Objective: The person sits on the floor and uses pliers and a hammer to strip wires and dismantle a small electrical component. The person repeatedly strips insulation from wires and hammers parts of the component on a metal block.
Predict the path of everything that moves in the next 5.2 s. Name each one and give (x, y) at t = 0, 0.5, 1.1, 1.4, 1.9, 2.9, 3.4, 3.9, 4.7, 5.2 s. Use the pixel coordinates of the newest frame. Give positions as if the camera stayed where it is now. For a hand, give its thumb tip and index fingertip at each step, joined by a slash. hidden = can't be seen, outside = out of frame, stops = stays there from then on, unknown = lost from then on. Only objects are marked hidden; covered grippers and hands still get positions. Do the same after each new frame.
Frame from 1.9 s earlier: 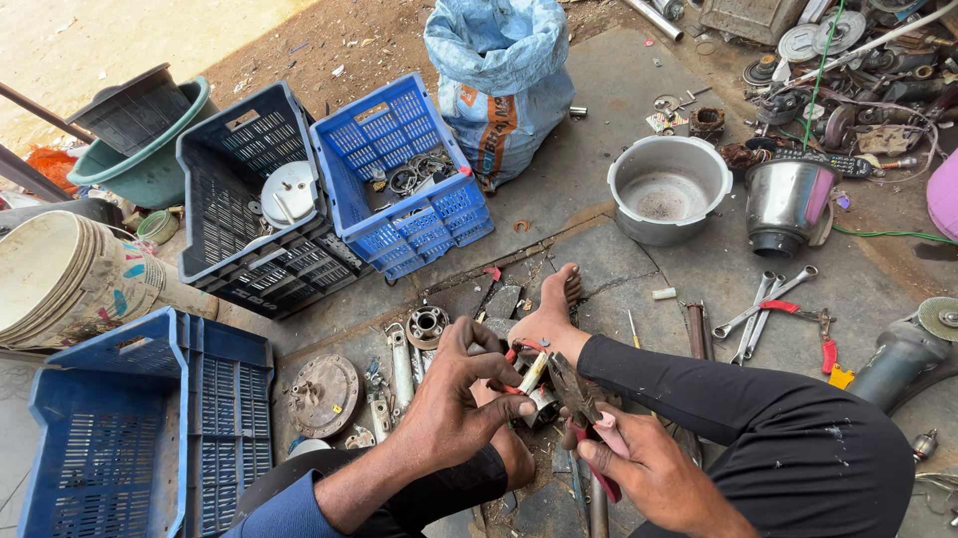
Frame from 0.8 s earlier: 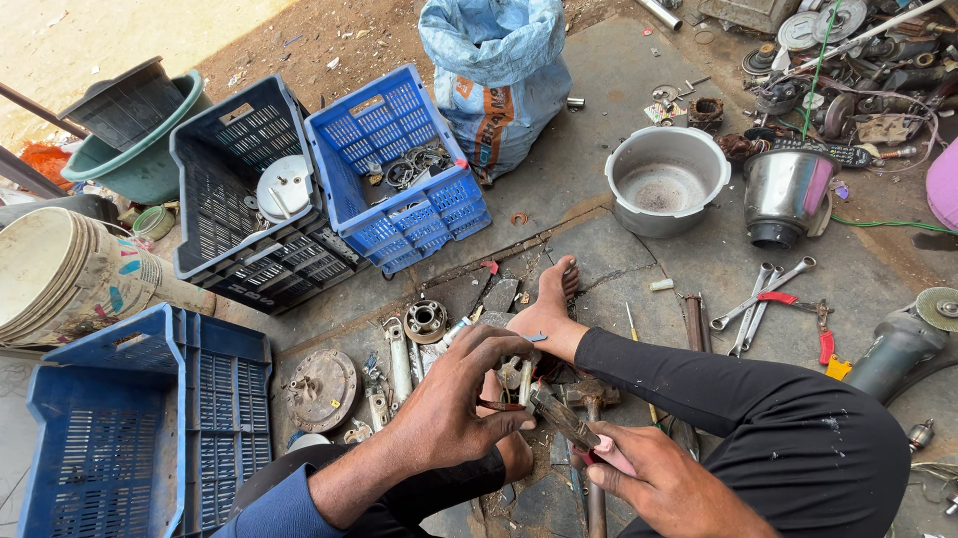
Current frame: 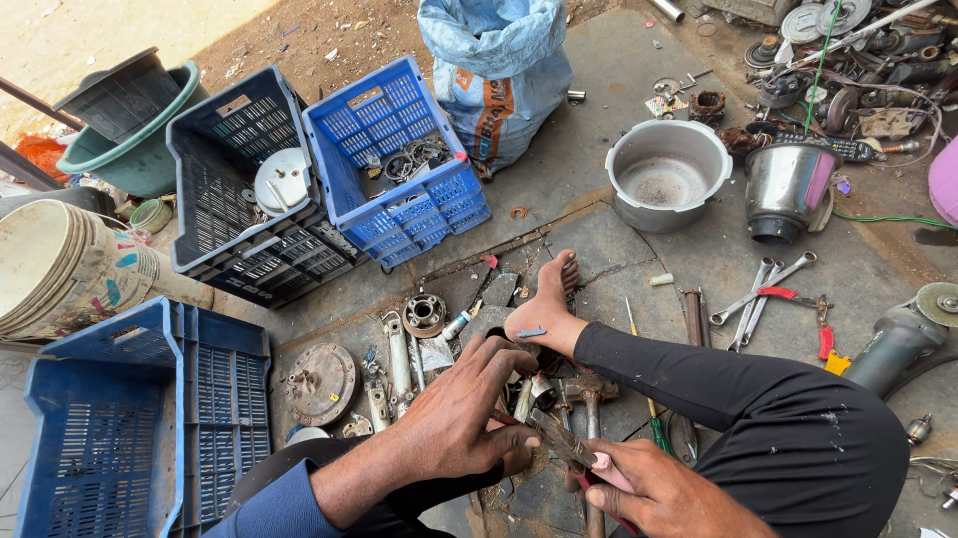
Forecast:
pliers with red and pink handles: (581, 459) (580, 472) (575, 468) (577, 465) (592, 446) (593, 429) (576, 464) (581, 465) (574, 434) (581, 457)
small cream electrical component with red wires: (522, 400) (521, 409) (530, 397) (536, 397) (536, 396) (528, 370) (541, 384) (535, 397) (533, 376) (534, 388)
left hand: (531, 444)/(530, 368) (527, 457)/(529, 374) (544, 433)/(535, 368) (546, 428)/(538, 364) (519, 454)/(535, 374) (516, 401)/(524, 343) (504, 406)/(532, 383) (505, 407)/(550, 368) (533, 400)/(553, 363) (542, 433)/(552, 348)
right hand: (598, 497)/(591, 473) (585, 510)/(583, 506) (570, 483)/(552, 476) (569, 479)/(555, 469) (587, 464)/(582, 435) (596, 452)/(587, 408) (595, 499)/(548, 478) (592, 488)/(561, 490) (551, 461)/(547, 445) (573, 484)/(565, 484)

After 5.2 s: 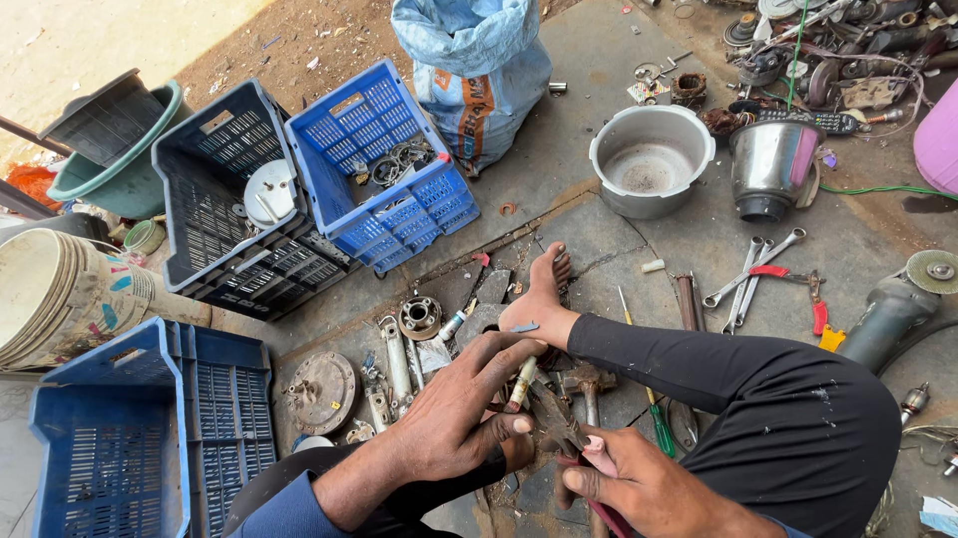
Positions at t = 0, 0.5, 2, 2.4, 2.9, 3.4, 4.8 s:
pliers with red and pink handles: (578, 448) (583, 451) (567, 416) (567, 424) (592, 432) (598, 418) (576, 410)
small cream electrical component with red wires: (522, 383) (522, 383) (525, 361) (468, 347) (519, 384) (522, 388) (514, 370)
left hand: (531, 427)/(538, 342) (532, 425)/(538, 342) (521, 394)/(534, 338) (450, 370)/(494, 324) (534, 427)/(530, 342) (515, 427)/(532, 344) (519, 417)/(527, 336)
right hand: (570, 476)/(564, 476) (577, 481)/(556, 482) (546, 438)/(531, 416) (548, 450)/(534, 429) (582, 463)/(570, 450) (606, 454)/(601, 430) (559, 435)/(549, 399)

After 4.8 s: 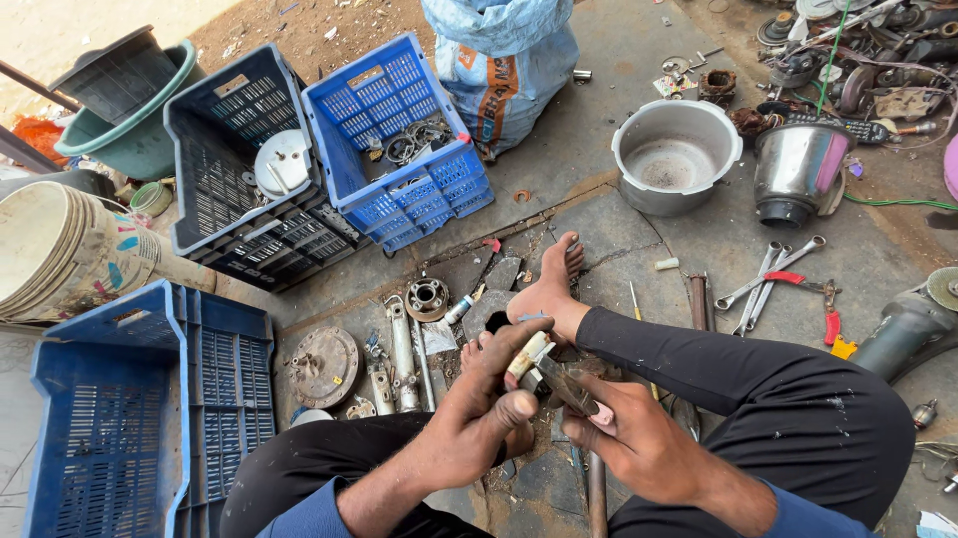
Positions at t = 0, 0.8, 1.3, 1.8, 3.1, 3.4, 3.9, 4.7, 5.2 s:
pliers with red and pink handles: (584, 402) (597, 412) (602, 410) (606, 407) (607, 419) (610, 430) (599, 462) (603, 445) (606, 447)
small cream electrical component with red wires: (527, 359) (528, 367) (534, 367) (538, 372) (535, 383) (538, 386) (540, 395) (492, 388) (492, 365)
left hand: (532, 405)/(542, 324) (518, 390)/(538, 344) (539, 389)/(541, 332) (527, 406)/(548, 335) (554, 419)/(548, 351) (559, 429)/(547, 352) (550, 437)/(552, 363) (507, 408)/(501, 362) (522, 401)/(494, 332)
right hand: (565, 426)/(556, 390) (617, 432)/(583, 373) (628, 436)/(592, 371) (644, 424)/(609, 366) (638, 436)/(618, 384) (627, 451)/(614, 415) (603, 492)/(580, 448) (601, 489)/(576, 455) (594, 477)/(581, 458)

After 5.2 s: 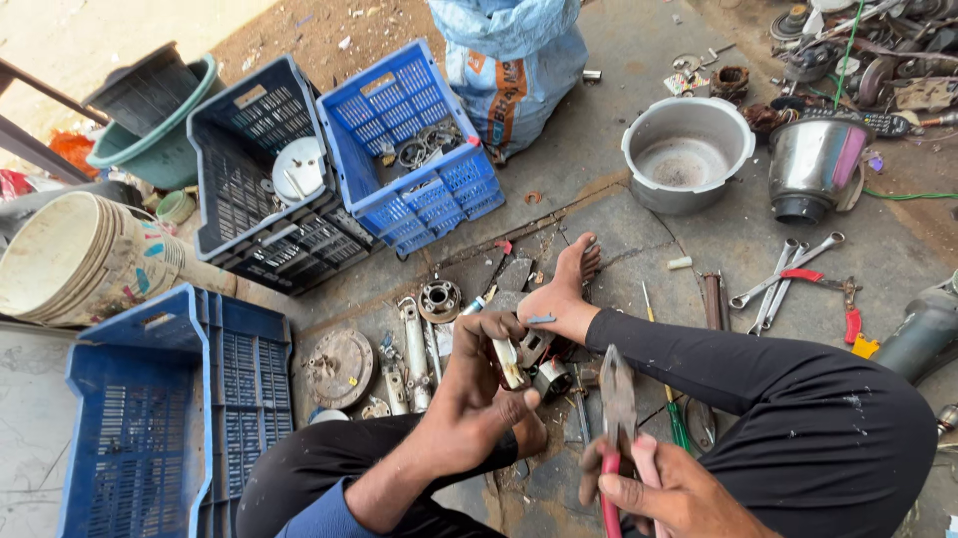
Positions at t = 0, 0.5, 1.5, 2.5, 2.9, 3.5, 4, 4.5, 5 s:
pliers with red and pink handles: (623, 445) (585, 471) (583, 505) (579, 500) (585, 496) (585, 501) outside (557, 516) (569, 482)
small cream electrical component with red wires: (507, 360) (517, 380) (530, 419) (520, 404) (528, 413) (531, 431) (511, 459) (496, 442) (518, 407)
left hand: (537, 397)/(509, 327) (503, 398)/(534, 369) (551, 490)/(540, 421) (543, 484)/(539, 395) (548, 479)/(547, 405) (552, 491)/(550, 426) (537, 526)/(510, 472) (533, 518)/(489, 465) (542, 460)/(544, 396)
right hand: (611, 475)/(598, 456) (588, 459)/(566, 453) (599, 231)/(603, 246) (592, 232)/(600, 245) (591, 227)/(599, 244) (594, 227)/(599, 244) (592, 228)/(597, 241) (569, 227)/(601, 236) (596, 232)/(602, 246)

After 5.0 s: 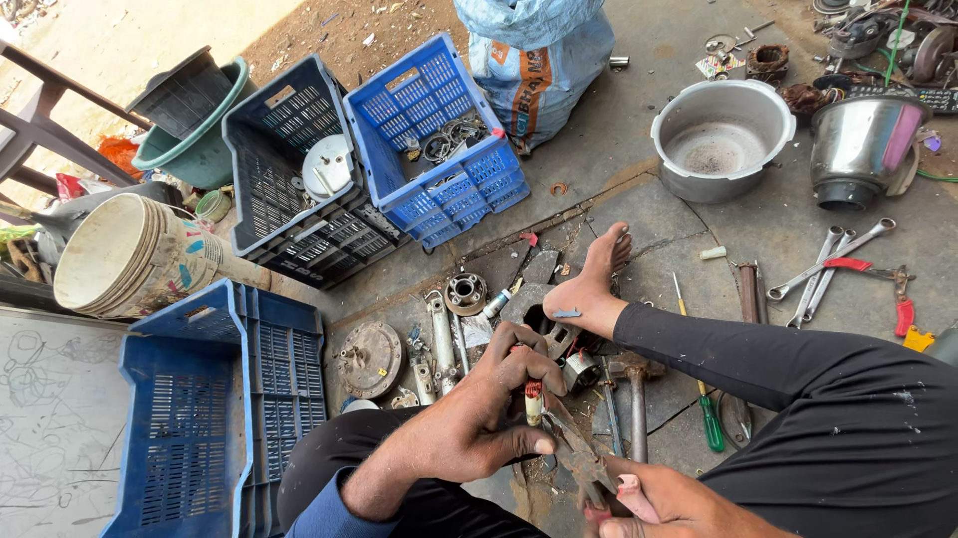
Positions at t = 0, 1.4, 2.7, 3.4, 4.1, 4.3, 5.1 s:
pliers with red and pink handles: (597, 480) (607, 495) (563, 513) (589, 483) (590, 479) (587, 480) (596, 449)
small cream electrical component with red wires: (534, 402) (547, 416) (523, 442) (520, 405) (512, 407) (502, 414) (505, 350)
left hand: (559, 454)/(560, 391) (559, 461)/(572, 415) (532, 492)/(498, 481) (548, 456)/(584, 377) (534, 462)/(566, 380) (527, 460)/(553, 407) (518, 358)/(526, 346)

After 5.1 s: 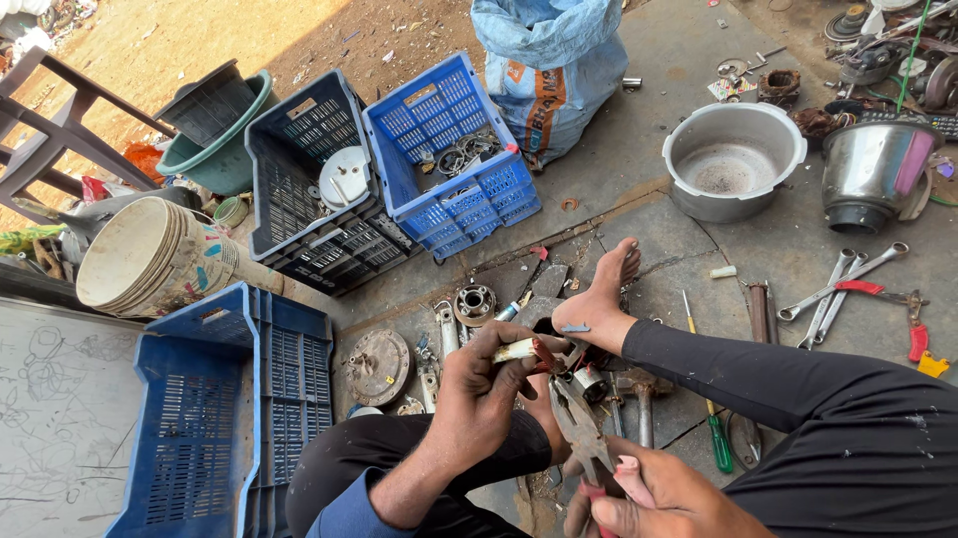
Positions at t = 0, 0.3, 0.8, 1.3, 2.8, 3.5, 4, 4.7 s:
pliers with red and pink handles: (594, 459) (586, 424) (588, 392) (590, 386) (601, 401) (607, 385) (640, 357) (643, 359)
small cream electrical component with red wires: (518, 351) (521, 340) (529, 333) (537, 331) (538, 328) (556, 386) (579, 368) (580, 361)
left hand: (531, 359)/(538, 349) (532, 370)/(540, 332) (523, 347)/(532, 336) (540, 362)/(539, 325) (535, 341)/(533, 321) (551, 385)/(548, 353) (562, 387)/(555, 356) (569, 381)/(564, 347)
right hand: (617, 240)/(633, 254) (586, 251)/(633, 254) (552, 295)/(632, 245) (552, 299)/(630, 247) (600, 426)/(598, 403) (570, 402)/(566, 388) (593, 381)/(600, 361) (590, 368)/(601, 358)

